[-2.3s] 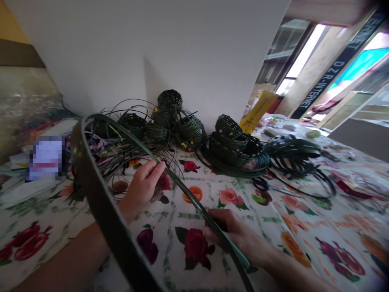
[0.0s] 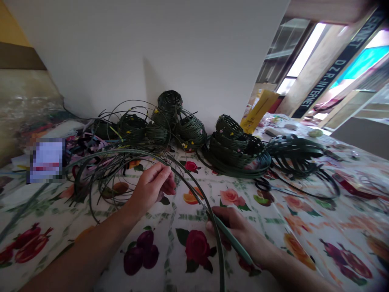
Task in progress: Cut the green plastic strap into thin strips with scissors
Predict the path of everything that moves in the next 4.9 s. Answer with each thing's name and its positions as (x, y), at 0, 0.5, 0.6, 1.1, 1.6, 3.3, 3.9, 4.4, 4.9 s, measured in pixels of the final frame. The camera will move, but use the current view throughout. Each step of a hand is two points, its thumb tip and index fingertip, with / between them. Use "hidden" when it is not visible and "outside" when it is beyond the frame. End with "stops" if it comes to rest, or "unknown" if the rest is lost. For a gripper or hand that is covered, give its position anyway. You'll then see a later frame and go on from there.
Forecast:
teal-handled knife: (229, 235) (228, 236) (228, 235) (228, 236) (228, 236) (235, 245) (232, 253) stops
left hand: (172, 168)/(172, 178) (173, 169)/(172, 178) (173, 169)/(172, 178) (174, 169)/(173, 179) (171, 166)/(170, 178) (172, 168)/(169, 183) (169, 167)/(165, 180) (169, 168)/(164, 181) (174, 171)/(170, 186)
right hand: (203, 223)/(218, 232) (203, 223)/(217, 232) (203, 224)/(217, 232) (204, 223)/(219, 231) (203, 225)/(217, 232) (204, 230)/(220, 239) (202, 233)/(219, 242) stops

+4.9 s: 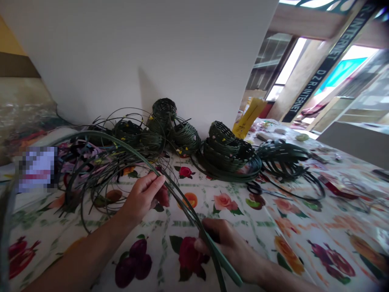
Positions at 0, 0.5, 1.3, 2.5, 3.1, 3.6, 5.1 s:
right hand: (194, 240)/(210, 247) (193, 243)/(210, 250) (194, 242)/(208, 249) (192, 242)/(206, 252) (192, 248)/(201, 259) (194, 239)/(206, 246) unknown

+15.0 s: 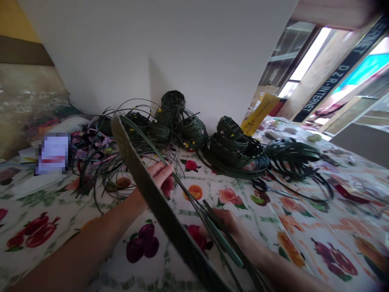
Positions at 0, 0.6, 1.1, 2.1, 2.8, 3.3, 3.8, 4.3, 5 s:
right hand: (202, 229)/(214, 237) (201, 228)/(214, 237) (200, 231)/(211, 240) (199, 229)/(210, 240) (202, 230)/(209, 237) (202, 231)/(213, 238) (199, 231)/(208, 245) (199, 229)/(210, 236) (199, 230)/(209, 238)

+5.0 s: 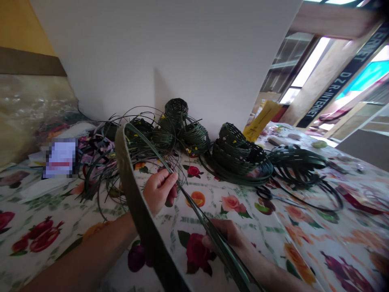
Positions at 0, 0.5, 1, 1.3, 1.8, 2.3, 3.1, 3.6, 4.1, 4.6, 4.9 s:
teal-handled knife: (230, 256) (228, 252) (231, 252) (232, 258) (231, 258) (234, 248) (229, 251) (231, 254) (231, 257) stops
right hand: (202, 238)/(212, 248) (203, 235)/(217, 246) (206, 238)/(220, 245) (205, 237)/(221, 247) (203, 240)/(218, 247) (207, 237)/(218, 249) (202, 237)/(218, 247) (204, 237)/(219, 246) (204, 235)/(215, 248) unknown

